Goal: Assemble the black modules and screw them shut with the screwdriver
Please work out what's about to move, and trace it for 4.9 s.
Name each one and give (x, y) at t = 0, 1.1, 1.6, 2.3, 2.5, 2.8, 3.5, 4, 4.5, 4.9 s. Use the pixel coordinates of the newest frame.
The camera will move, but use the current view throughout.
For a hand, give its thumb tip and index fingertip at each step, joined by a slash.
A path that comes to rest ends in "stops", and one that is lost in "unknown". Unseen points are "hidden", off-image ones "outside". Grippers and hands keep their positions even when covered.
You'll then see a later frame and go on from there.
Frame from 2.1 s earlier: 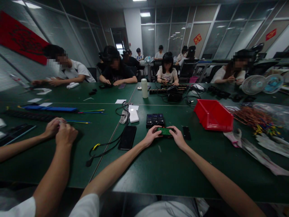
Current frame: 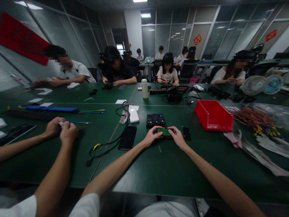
flat black module cover: (186, 133) hidden (185, 128) (185, 128) (185, 128) (186, 128) (188, 127) (183, 127) stops
right hand: (170, 130)/(168, 129) (179, 126)/(178, 124) (182, 129)/(184, 126) (183, 128)/(183, 125) (184, 127)/(183, 125) (185, 127)/(185, 125) (187, 125)/(188, 121) (185, 125)/(184, 122) (184, 125)/(183, 123) (183, 124)/(182, 125)

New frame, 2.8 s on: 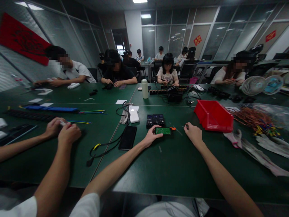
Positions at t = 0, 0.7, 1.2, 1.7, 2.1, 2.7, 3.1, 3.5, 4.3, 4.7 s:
flat black module cover: (186, 128) (188, 127) (183, 128) (183, 128) (183, 128) (182, 127) (180, 127) (173, 129) (164, 133) (164, 133)
left hand: (163, 135)/(161, 127) (163, 135)/(162, 127) (164, 136)/(163, 129) (164, 135)/(163, 129) (163, 135)/(163, 129) (163, 134)/(163, 129) (163, 134)/(163, 129) (163, 134)/(163, 129) (159, 129)/(163, 129) (160, 130)/(163, 128)
right hand: (185, 127)/(185, 125) (187, 125)/(188, 121) (185, 125)/(184, 122) (184, 125)/(183, 123) (184, 125)/(182, 125) (178, 128)/(180, 125) (177, 129)/(179, 121) (170, 132)/(175, 124) (165, 137)/(165, 129) (165, 137)/(164, 131)

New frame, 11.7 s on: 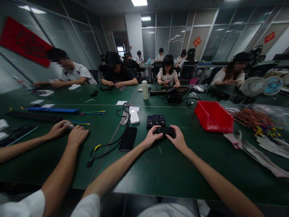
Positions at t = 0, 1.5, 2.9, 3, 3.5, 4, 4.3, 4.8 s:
black module housing with green circuit board: (164, 132) (163, 134) (161, 135) (161, 135) (161, 136) (160, 136) (160, 136) (158, 137)
flat black module cover: (164, 130) (163, 132) (161, 134) (161, 134) (161, 135) (160, 135) (160, 135) (158, 136)
right hand: (168, 135)/(171, 127) (170, 134)/(169, 128) (164, 145)/(165, 129) (164, 145)/(165, 130) (164, 144)/(165, 130) stops

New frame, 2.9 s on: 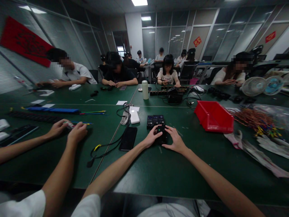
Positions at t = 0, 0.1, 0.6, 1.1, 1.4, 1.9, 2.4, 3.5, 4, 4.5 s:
orange and black screwdriver: hidden hidden hidden hidden (174, 130) (174, 130) (174, 130) (170, 135) (178, 129) (179, 132)
right hand: (164, 145)/(165, 129) (164, 145)/(165, 130) (164, 144)/(165, 130) (165, 144)/(164, 130) (165, 144)/(164, 130) (164, 145)/(163, 131) (165, 145)/(162, 132) (170, 136)/(170, 134) (179, 128)/(179, 128) (180, 128)/(180, 130)

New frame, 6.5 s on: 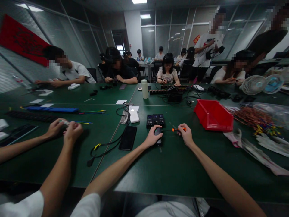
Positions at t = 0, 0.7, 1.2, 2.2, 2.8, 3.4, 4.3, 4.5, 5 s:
left hand: (162, 134)/(162, 127) (162, 134)/(162, 127) (161, 133)/(161, 127) (162, 134)/(161, 128) (162, 133)/(161, 127) (158, 134)/(158, 128) (155, 132)/(157, 129) stops
right hand: (179, 127)/(179, 127) (179, 127)/(179, 128) (180, 127)/(180, 125) (179, 127)/(179, 127) (179, 127)/(178, 126) (177, 131)/(176, 130) (174, 132)/(173, 132) (174, 132)/(173, 133) (174, 133)/(175, 131)

